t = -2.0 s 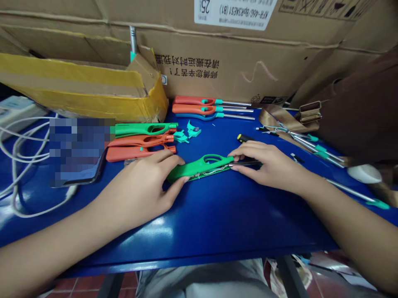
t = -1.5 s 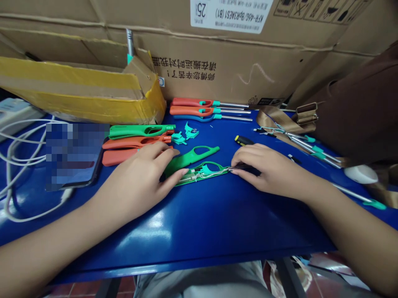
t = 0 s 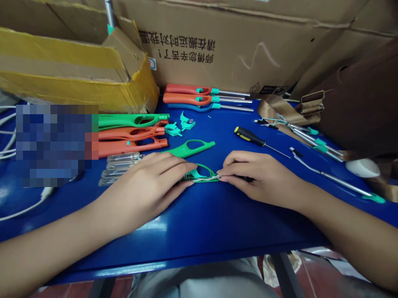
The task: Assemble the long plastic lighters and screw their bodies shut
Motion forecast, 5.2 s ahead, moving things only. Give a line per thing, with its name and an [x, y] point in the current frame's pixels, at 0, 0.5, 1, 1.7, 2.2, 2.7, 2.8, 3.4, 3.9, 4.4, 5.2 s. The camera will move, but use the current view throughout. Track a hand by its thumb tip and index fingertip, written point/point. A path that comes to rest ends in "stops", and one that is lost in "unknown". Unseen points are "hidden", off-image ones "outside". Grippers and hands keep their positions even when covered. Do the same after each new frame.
green lighter body with metal nozzle: [198, 175] [198, 176] [200, 178] [203, 181] [204, 180] [203, 182] [203, 183] [207, 181] [209, 180] [211, 179] [204, 176]
left hand: [191, 185]/[198, 170] [192, 184]/[199, 170] [194, 186]/[200, 171] [195, 193]/[200, 189] [195, 193]/[204, 188] [199, 190]/[203, 192] [200, 188]/[203, 192] [198, 184]/[197, 191] [201, 182]/[200, 188] [205, 191]/[196, 194] [192, 189]/[202, 181]
right hand: [224, 178]/[217, 181] [225, 177]/[220, 183] [221, 175]/[227, 180] [223, 176]/[222, 180] [218, 180]/[220, 183] [217, 182]/[216, 184] [217, 182]/[216, 185] [220, 180]/[215, 185] [221, 178]/[219, 182] [226, 178]/[221, 182] [222, 178]/[219, 180]

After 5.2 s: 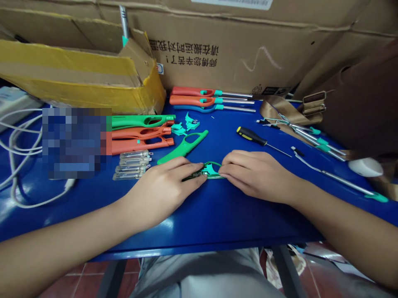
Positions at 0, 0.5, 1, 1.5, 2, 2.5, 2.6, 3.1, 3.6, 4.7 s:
left hand: [197, 183]/[205, 177] [198, 182]/[206, 177] [199, 183]/[206, 177] [198, 180]/[205, 178] [198, 181]/[204, 187] [197, 181]/[205, 186] [197, 182]/[205, 185] [197, 181]/[203, 183] [194, 186]/[206, 179] [198, 187]/[208, 179]
right hand: [225, 174]/[222, 176] [224, 173]/[222, 175] [222, 176]/[220, 176] [219, 175]/[215, 174] [217, 176]/[216, 180] [216, 178]/[217, 182] [216, 178]/[216, 182] [215, 173]/[212, 178] [221, 172]/[217, 176] [222, 181]/[222, 190]

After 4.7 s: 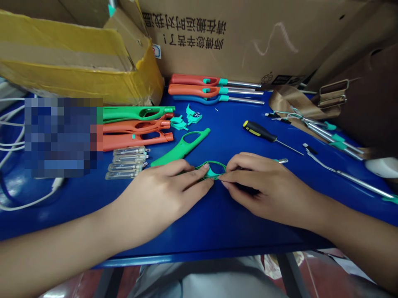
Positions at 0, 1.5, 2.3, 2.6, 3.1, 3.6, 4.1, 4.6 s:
green lighter shell half: [182, 148] [182, 148] [182, 148] [182, 148] [183, 149] [191, 146] [196, 167] [196, 169]
green lighter body with metal nozzle: [211, 172] [209, 174] [210, 173] [211, 169] [200, 171] [200, 171] [197, 175] [197, 175]
left hand: [200, 191]/[212, 179] [197, 185]/[214, 179] [199, 184]/[215, 179] [204, 184]/[215, 173] [176, 157]/[177, 144] [180, 155]/[184, 142] [184, 177]/[192, 168] [183, 177]/[193, 169]
right hand: [227, 182]/[227, 192] [228, 181]/[221, 190] [230, 180]/[226, 192] [245, 153]/[233, 156] [245, 149]/[232, 151] [238, 156]/[230, 134] [233, 169]/[234, 164] [231, 174]/[233, 169]

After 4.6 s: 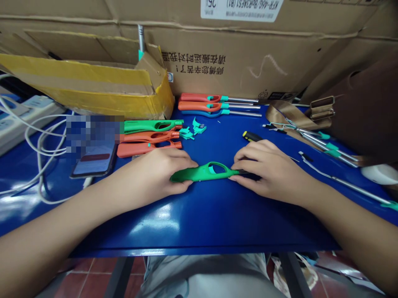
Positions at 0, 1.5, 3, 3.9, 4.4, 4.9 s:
green lighter shell half: [201, 172] [202, 173] [217, 165] [209, 179] [209, 175] [206, 173]
green lighter body with metal nozzle: [202, 178] [203, 179] [217, 172] [211, 183] [211, 180] [210, 179]
left hand: [191, 179]/[199, 173] [192, 181]/[198, 176] [209, 167]/[197, 181] [206, 189]/[203, 179] [207, 185]/[201, 180] [207, 179]/[193, 182]
right hand: [232, 177]/[234, 174] [232, 177]/[233, 176] [232, 176]/[230, 159] [225, 187]/[216, 178] [229, 182]/[232, 183] [240, 176]/[247, 167]

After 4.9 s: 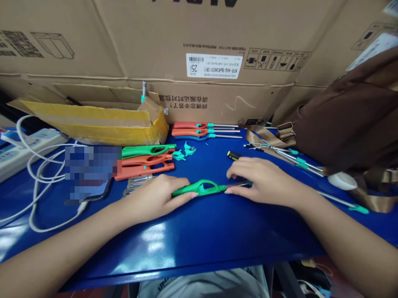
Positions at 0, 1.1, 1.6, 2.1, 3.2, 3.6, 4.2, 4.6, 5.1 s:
green lighter shell half: [196, 189] [194, 193] [205, 190] [202, 198] [223, 197] [217, 195] stops
green lighter body with metal nozzle: [199, 194] [197, 198] [208, 194] [205, 202] [225, 200] [218, 198] stops
black and yellow screwdriver: [235, 156] [235, 156] [246, 161] [244, 148] [246, 149] [242, 170] [240, 171] [232, 182] [234, 183]
left hand: [197, 195]/[185, 199] [204, 191]/[185, 211] [198, 192]/[206, 188] [185, 206]/[191, 194] [203, 208]/[208, 196] [196, 174]/[203, 178] [192, 174]/[193, 174] [184, 173]/[189, 169] [184, 173]/[188, 169]
right hand: [227, 190]/[232, 182] [222, 191]/[231, 195] [234, 161]/[235, 163] [240, 153]/[242, 146] [242, 153]/[240, 144] [244, 173]/[239, 163] [243, 175]/[238, 165] [232, 190]/[224, 177] [233, 189]/[225, 178]

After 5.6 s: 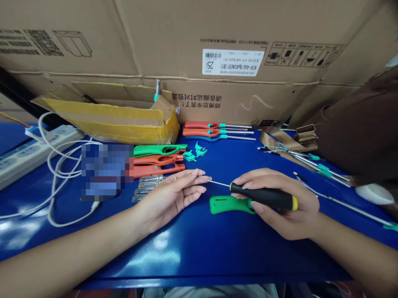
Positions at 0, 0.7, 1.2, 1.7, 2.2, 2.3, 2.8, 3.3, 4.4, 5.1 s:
black and yellow screwdriver: [252, 194] [251, 195] [251, 195] [256, 191] [261, 179] [274, 176] [254, 176] [249, 182] [245, 180] [236, 187]
left hand: [196, 175]/[201, 172] [196, 172]/[202, 171] [196, 172]/[204, 172] [197, 175]/[204, 174] [202, 177]/[210, 177] [203, 175]/[210, 173] [216, 220]/[221, 192] [216, 216]/[223, 199] stops
right hand: [252, 202]/[245, 190] [250, 203]/[243, 191] [251, 202]/[243, 191] [252, 199]/[246, 186] [262, 184]/[257, 172] [282, 174]/[274, 169] [251, 156]/[251, 165] [243, 165]/[244, 174] [234, 176]/[241, 152] [238, 194]/[220, 156]

